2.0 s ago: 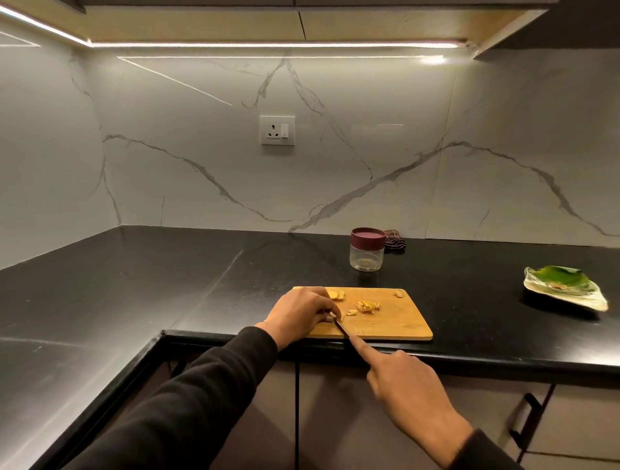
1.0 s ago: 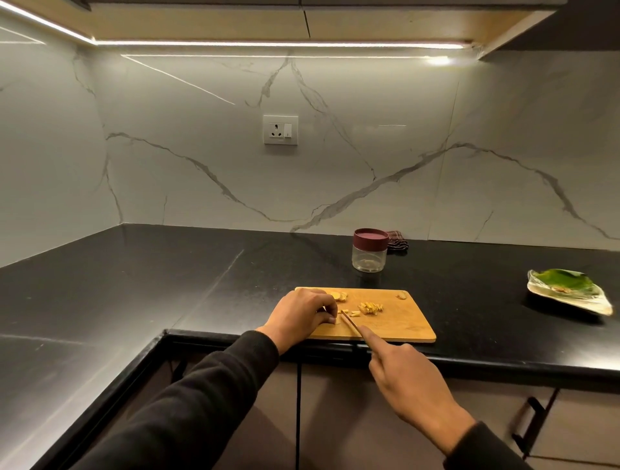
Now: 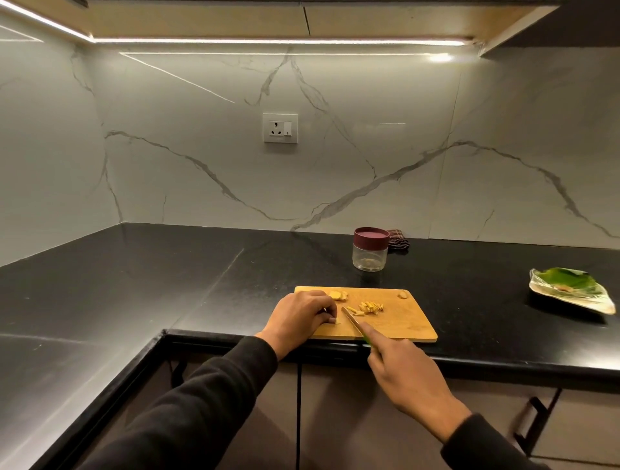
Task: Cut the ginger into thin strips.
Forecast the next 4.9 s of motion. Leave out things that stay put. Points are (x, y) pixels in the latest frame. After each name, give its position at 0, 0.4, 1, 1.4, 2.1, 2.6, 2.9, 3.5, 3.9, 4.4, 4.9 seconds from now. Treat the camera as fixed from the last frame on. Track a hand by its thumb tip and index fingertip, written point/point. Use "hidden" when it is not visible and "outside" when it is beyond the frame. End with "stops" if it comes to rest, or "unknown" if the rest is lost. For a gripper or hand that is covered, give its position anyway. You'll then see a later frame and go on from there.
small knife with green handle: (356, 323) (349, 327) (346, 327) (345, 330) (348, 333) (360, 328) (356, 323) (346, 327) stops
right hand: (367, 339)/(361, 303) (355, 338)/(347, 304) (351, 336)/(342, 304) (350, 341)/(344, 307) (375, 357)/(359, 316) (380, 345)/(370, 308) (371, 346)/(364, 310) (351, 340)/(345, 307) (348, 339)/(346, 304) (362, 355)/(355, 316) (385, 355)/(362, 313)

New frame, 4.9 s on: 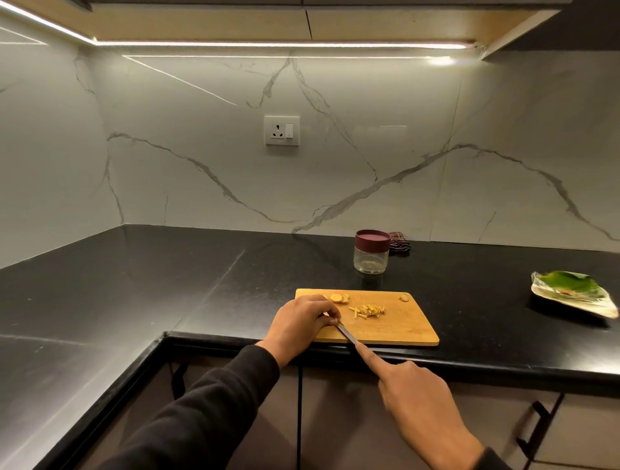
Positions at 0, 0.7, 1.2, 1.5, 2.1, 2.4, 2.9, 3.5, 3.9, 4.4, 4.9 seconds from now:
small knife with green handle: (348, 334) (339, 328) (361, 320) (363, 322) (366, 322) (365, 321) (365, 321) (351, 323) (346, 327) stops
ginger slice: (336, 298) (336, 298) (336, 298) (336, 298) (337, 296) (337, 297) (331, 301) (332, 319) stops
left hand: (336, 317)/(341, 313) (325, 311)/(334, 299) (320, 309)/(328, 301) (318, 303)/(326, 298) (341, 296)/(339, 283) (342, 298)/(340, 289) (336, 304)/(339, 294) (337, 319)/(339, 317) (337, 317)/(339, 314) (335, 316)/(337, 315) (336, 319)/(343, 312)
right hand: (386, 359)/(363, 316) (358, 351)/(350, 311) (375, 338)/(370, 302) (377, 334)/(371, 300) (379, 333)/(373, 300) (380, 334)/(372, 302) (379, 333)/(374, 301) (361, 340)/(360, 305) (351, 338)/(347, 303) (349, 343)/(347, 306) (372, 356)/(355, 314)

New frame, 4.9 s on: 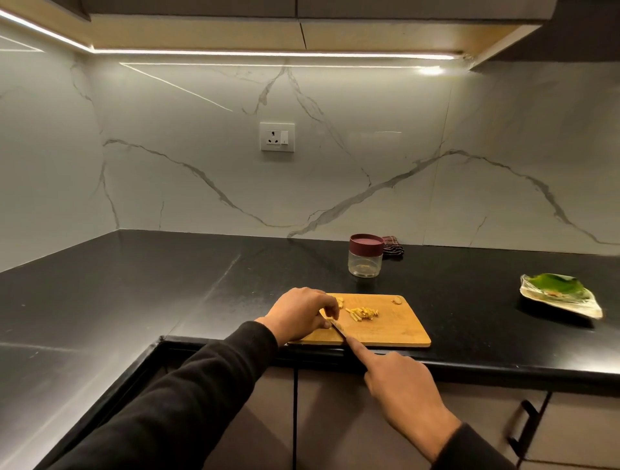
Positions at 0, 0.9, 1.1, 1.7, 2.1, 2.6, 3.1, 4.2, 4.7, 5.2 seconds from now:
left hand: (330, 322)/(338, 315) (325, 323)/(351, 310) (329, 322)/(350, 304) (330, 319)/(332, 317) (330, 317)/(333, 314) (330, 317)/(332, 314) (327, 317)/(330, 309) (327, 319)/(331, 311) (328, 319)/(330, 317) (327, 319)/(329, 316)
right hand: (366, 357)/(349, 316) (359, 350)/(348, 312) (362, 349)/(351, 310) (359, 342)/(354, 306) (345, 338)/(340, 305) (341, 335)/(336, 304) (353, 352)/(345, 315) (355, 347)/(349, 310) (357, 341)/(352, 306) (341, 339)/(336, 307)

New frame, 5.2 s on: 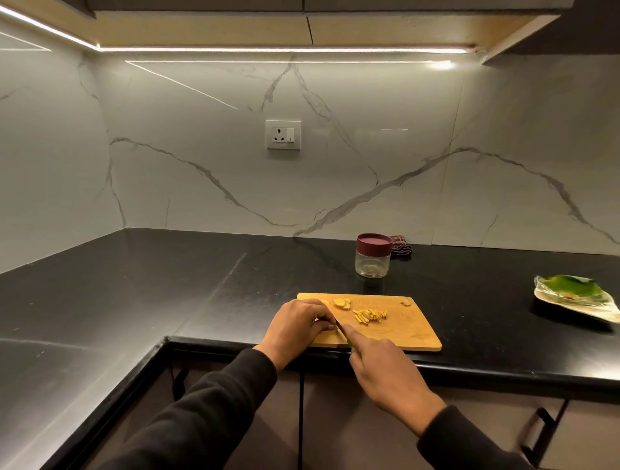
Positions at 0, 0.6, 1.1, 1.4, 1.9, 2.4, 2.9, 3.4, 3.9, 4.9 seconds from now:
small knife with green handle: (344, 332) (342, 333) (344, 336) (345, 335) (359, 325) (341, 330) (340, 332) (344, 334) (344, 336) (343, 329)
left hand: (334, 321)/(336, 318) (334, 321)/(335, 318) (335, 322)/(341, 316) (335, 323)/(349, 311) (333, 322)/(335, 320) (331, 320)/(334, 317) (332, 319)/(333, 317) (332, 321)/(335, 314) (332, 318)/(341, 298) (331, 320)/(333, 317)
right hand: (348, 342)/(343, 309) (351, 349)/(347, 312) (365, 361)/(353, 321) (365, 361)/(354, 321) (372, 346)/(368, 308) (347, 343)/(342, 309) (348, 342)/(343, 307) (375, 358)/(356, 318) (370, 359)/(356, 319) (350, 341)/(343, 310)

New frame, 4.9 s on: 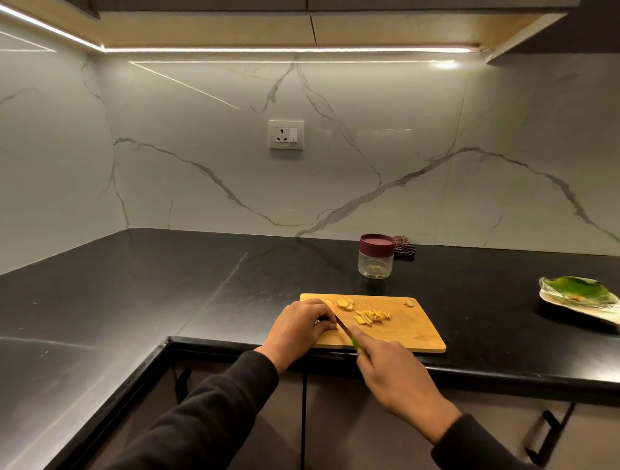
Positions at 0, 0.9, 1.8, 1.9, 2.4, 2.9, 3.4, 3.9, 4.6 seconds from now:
small knife with green handle: (347, 330) (342, 333) (349, 338) (349, 338) (350, 335) (356, 325) (339, 332) (360, 329) (375, 324)
left hand: (334, 321)/(337, 318) (334, 320)/(335, 318) (336, 320)/(341, 316) (336, 323)/(345, 315) (336, 321)/(349, 305) (335, 321)/(337, 310) (326, 318)/(327, 311) (326, 319)/(329, 315) (340, 312)/(339, 305)
right hand: (353, 343)/(347, 311) (348, 346)/(346, 311) (385, 368)/(362, 324) (384, 367)/(363, 324) (374, 355)/(364, 314) (371, 339)/(366, 305) (352, 349)/(347, 313) (373, 343)/(369, 308) (386, 336)/(382, 305)

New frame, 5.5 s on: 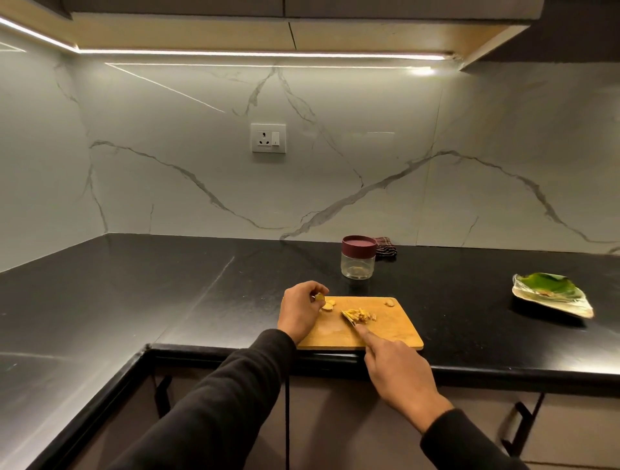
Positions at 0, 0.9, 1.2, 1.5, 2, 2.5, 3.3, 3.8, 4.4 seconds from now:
small knife with green handle: (353, 324) (347, 332) (338, 331) (331, 329) (325, 332) (323, 333) (323, 335) (322, 334) (338, 321)
ginger slice: (319, 297) (313, 325) stops
left hand: (322, 300)/(326, 289) (315, 327)/(318, 320) (316, 327)/(319, 321) (317, 323)/(321, 320) (316, 322)/(319, 320) (318, 319)/(320, 318) (313, 323)/(329, 319) (314, 323)/(332, 317) (314, 323)/(318, 321)
right hand: (365, 337)/(359, 307) (353, 345)/(349, 313) (344, 346)/(341, 308) (341, 348)/(335, 310) (330, 343)/(324, 309) (326, 345)/(321, 311) (348, 364)/(330, 321) (346, 364)/(329, 320) (355, 339)/(348, 304)

